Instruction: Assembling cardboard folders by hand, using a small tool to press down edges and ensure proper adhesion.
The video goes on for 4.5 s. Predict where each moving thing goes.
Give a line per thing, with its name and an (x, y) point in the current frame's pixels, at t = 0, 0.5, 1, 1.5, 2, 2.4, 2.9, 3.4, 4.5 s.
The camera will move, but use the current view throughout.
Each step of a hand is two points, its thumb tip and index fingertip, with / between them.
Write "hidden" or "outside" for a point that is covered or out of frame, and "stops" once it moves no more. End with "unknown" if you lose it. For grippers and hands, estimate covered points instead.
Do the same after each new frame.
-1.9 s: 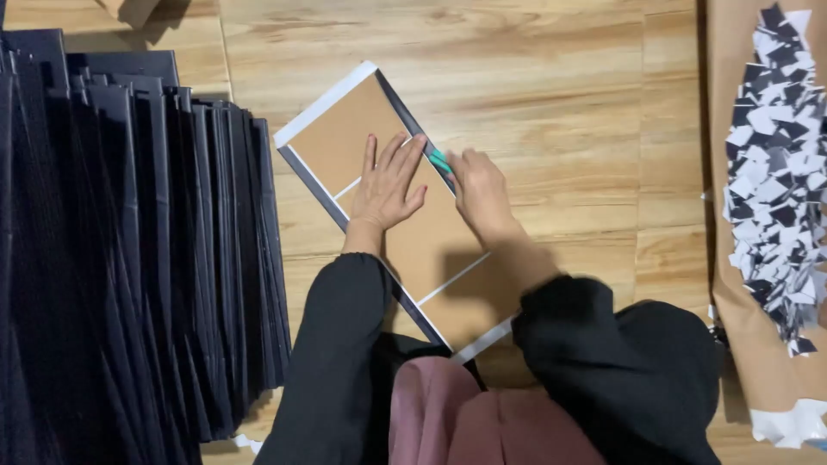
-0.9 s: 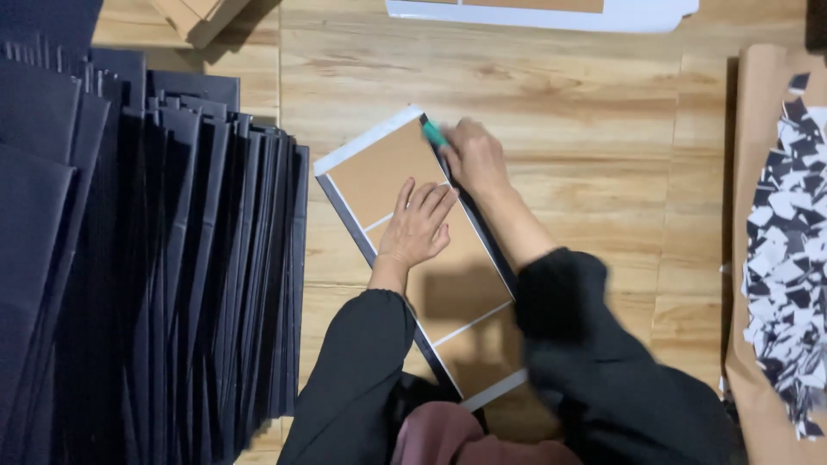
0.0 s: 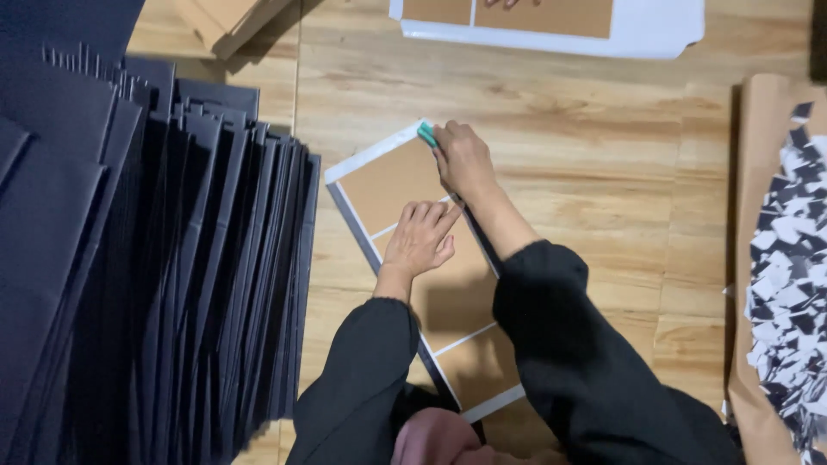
green pressing tool: (428, 134) (436, 143) (462, 209) (480, 271) (506, 313) (533, 384) (581, 364) hidden (664, 370)
narrow black-covered cardboard folder: (435, 271) (436, 274) (438, 272) (446, 269) (449, 279) (447, 280) (444, 271) (455, 285) (477, 284)
left hand: (453, 240)/(462, 206) (453, 242)/(463, 208) (454, 241)/(452, 189) (476, 277)/(470, 198) (475, 277)/(501, 229) (469, 333)/(507, 271) (459, 313)/(510, 284) (492, 312)/(507, 284) (556, 375)/(621, 344)
right hand: (434, 151)/(435, 139) (440, 158)/(443, 144) (468, 223)/(463, 211) (479, 281)/(479, 268) (509, 324)/(509, 317) (534, 388)/(535, 379) (588, 364)/(581, 349) (643, 349)/(647, 335) (577, 346)/(578, 332)

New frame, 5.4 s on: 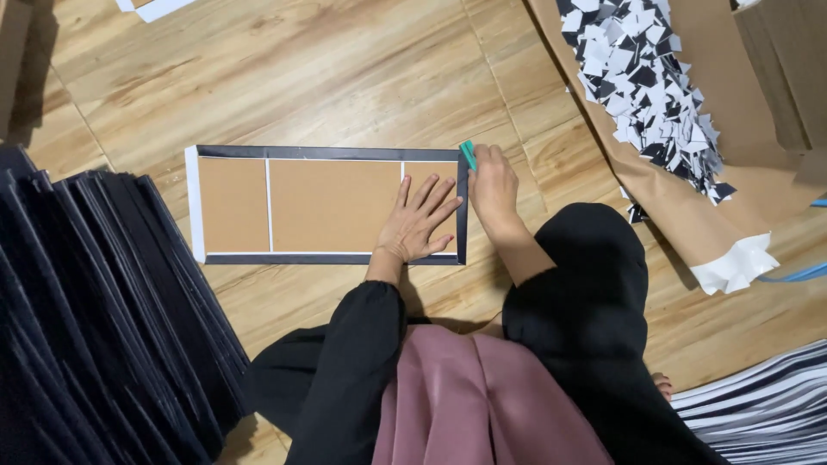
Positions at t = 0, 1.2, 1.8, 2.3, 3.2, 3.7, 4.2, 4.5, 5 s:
green pressing tool: (469, 156) (450, 205) hidden hidden (464, 313) stops
narrow black-covered cardboard folder: (332, 205) (332, 204) (334, 205) (312, 213) (356, 225) (351, 230) (343, 237) (345, 229) (339, 229)
left hand: (452, 236)/(462, 198) (435, 221)/(439, 176) (459, 224)/(468, 217) (427, 201)/(423, 196) (225, 262)/(208, 258) (454, 242)/(432, 153) (448, 224)/(427, 146) (455, 231)/(428, 136) (455, 229)/(446, 137)
right hand: (471, 173)/(476, 153) (462, 212)/(467, 194) (449, 312)/(439, 299) (445, 295)/(441, 286) (569, 159)/(498, 173) (469, 206)/(481, 196) (464, 210)/(475, 171) (462, 220)/(472, 161) (460, 212)/(462, 163)

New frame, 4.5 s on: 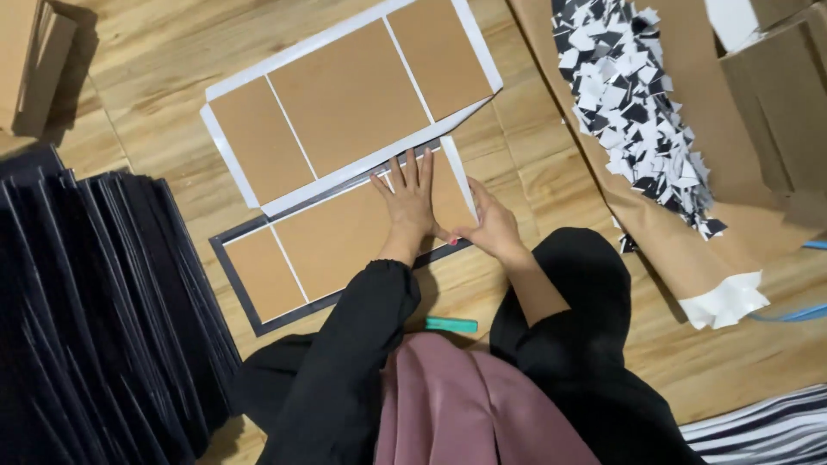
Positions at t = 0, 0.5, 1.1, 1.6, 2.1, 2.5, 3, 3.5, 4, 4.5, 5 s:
green pressing tool: (451, 324) (451, 324) (451, 324) (495, 204) (466, 239) (443, 147) (446, 182) (464, 223) (435, 318) stops
narrow black-covered cardboard folder: (342, 235) (337, 235) (346, 233) (343, 237) (343, 235) (342, 236) (344, 236) (342, 238) (342, 243) (337, 248) (225, 422)
left hand: (448, 244)/(427, 153) (449, 242)/(444, 154) (451, 243)/(451, 160) (448, 243)/(448, 162) (447, 242)/(448, 161) (449, 243)/(441, 165) (451, 243)/(432, 157) (412, 274)/(390, 229) (404, 304)/(382, 264) (352, 284)/(318, 276) (123, 311)/(129, 296)
right hand: (454, 234)/(467, 178) (453, 227)/(458, 180) (474, 269)/(465, 257) (492, 217)/(498, 199) (471, 255)/(473, 238) (450, 166)/(447, 142) (457, 197)/(449, 181) (473, 244)/(472, 222) (435, 283)/(449, 270) (456, 237)/(465, 223) outside

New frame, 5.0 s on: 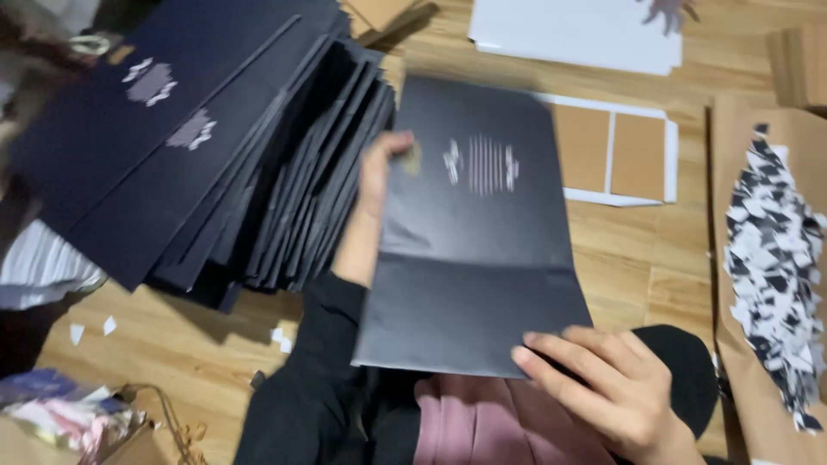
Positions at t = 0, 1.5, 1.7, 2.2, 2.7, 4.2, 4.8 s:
wide cardboard folder with white flaps: (588, 151) (534, 170) (504, 198) (502, 196) (496, 185) (501, 179) (500, 173)
left hand: (398, 146)/(409, 141) (510, 216)/(500, 187) (520, 234)/(504, 209) (492, 236)/(480, 235) (499, 260)/(494, 263) (459, 266)/(448, 228) (526, 218)/(569, 203)
right hand: (543, 370)/(523, 353) (504, 227)/(521, 213) (550, 223)/(561, 219) (602, 243)/(631, 255) (554, 270)/(563, 276) (555, 259)/(571, 263) (550, 255)/(570, 217)

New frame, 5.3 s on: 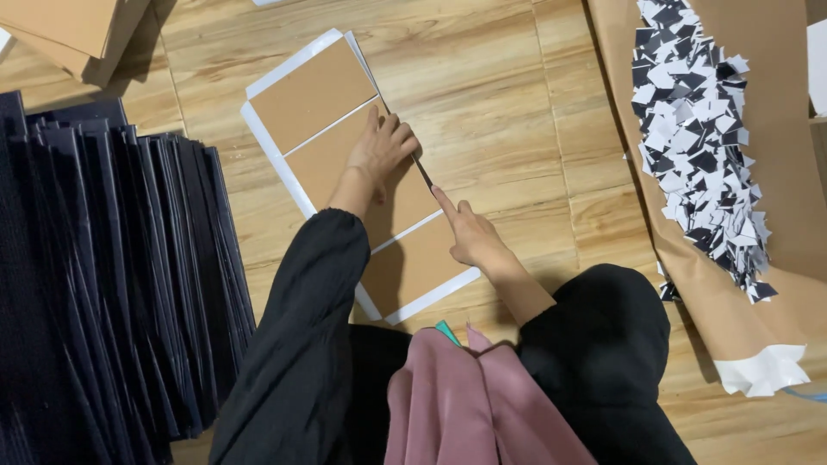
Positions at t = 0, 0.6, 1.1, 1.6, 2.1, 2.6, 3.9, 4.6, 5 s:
green pressing tool: (448, 333) (448, 333) (455, 337) (463, 341) (651, 341) (789, 365) (459, 244) (451, 244) (454, 212)
wide cardboard folder with white flaps: (362, 174) (358, 175) (354, 172) (353, 172) (360, 191) (361, 186) (350, 171) stops
left hand: (395, 182)/(408, 149) (433, 246)/(442, 191) (432, 231)/(439, 192) (423, 220)/(434, 195) (420, 224)/(433, 195) (418, 216)/(431, 191) (410, 212)/(429, 184) (415, 200)/(431, 166) (393, 172)/(405, 137)
right hand: (462, 250)/(438, 191) (456, 255)/(447, 210) (441, 327)/(452, 309) (461, 352)/(455, 342) (649, 350)/(637, 327) outside (462, 247)/(467, 242) (451, 247)/(456, 238) (450, 223)/(457, 205)

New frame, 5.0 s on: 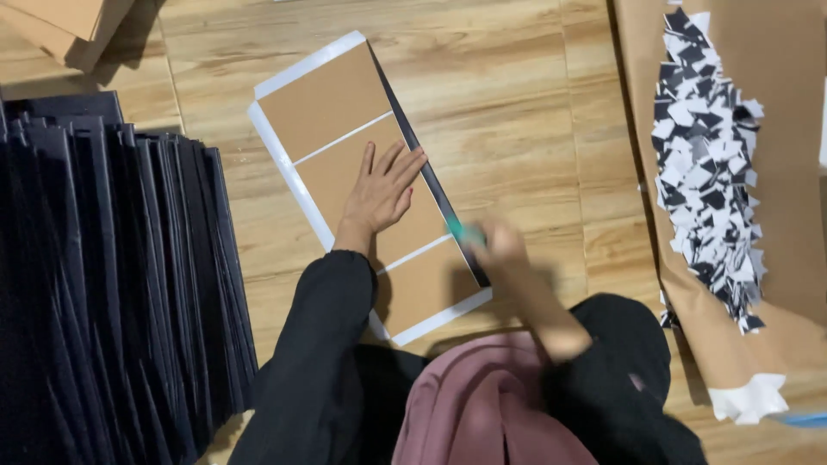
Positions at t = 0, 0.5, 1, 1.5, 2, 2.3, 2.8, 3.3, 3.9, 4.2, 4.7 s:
green pressing tool: (465, 232) (437, 180) (426, 118) (394, 86) (366, 88) (364, 78) (398, 117) (429, 153) (478, 249) (492, 303) (563, 263)
left hand: (411, 191)/(426, 157) (400, 188)/(421, 156) (402, 186)/(416, 160) (404, 187)/(415, 162) (405, 187)/(412, 161) (405, 187)/(414, 160) (407, 182)/(409, 164) (415, 200)/(398, 139) (429, 224)/(420, 152) (442, 221)/(457, 197) (447, 245)/(455, 235)
right hand: (463, 244)/(471, 227) (439, 192)/(442, 177) (422, 129)/(429, 115) (396, 101)/(400, 87) (372, 101)/(373, 86) (368, 94)/(369, 73) (400, 128)/(404, 114) (425, 163)/(430, 147) (475, 261)/(480, 245) (493, 314)/(494, 297) (558, 278)/(582, 245)

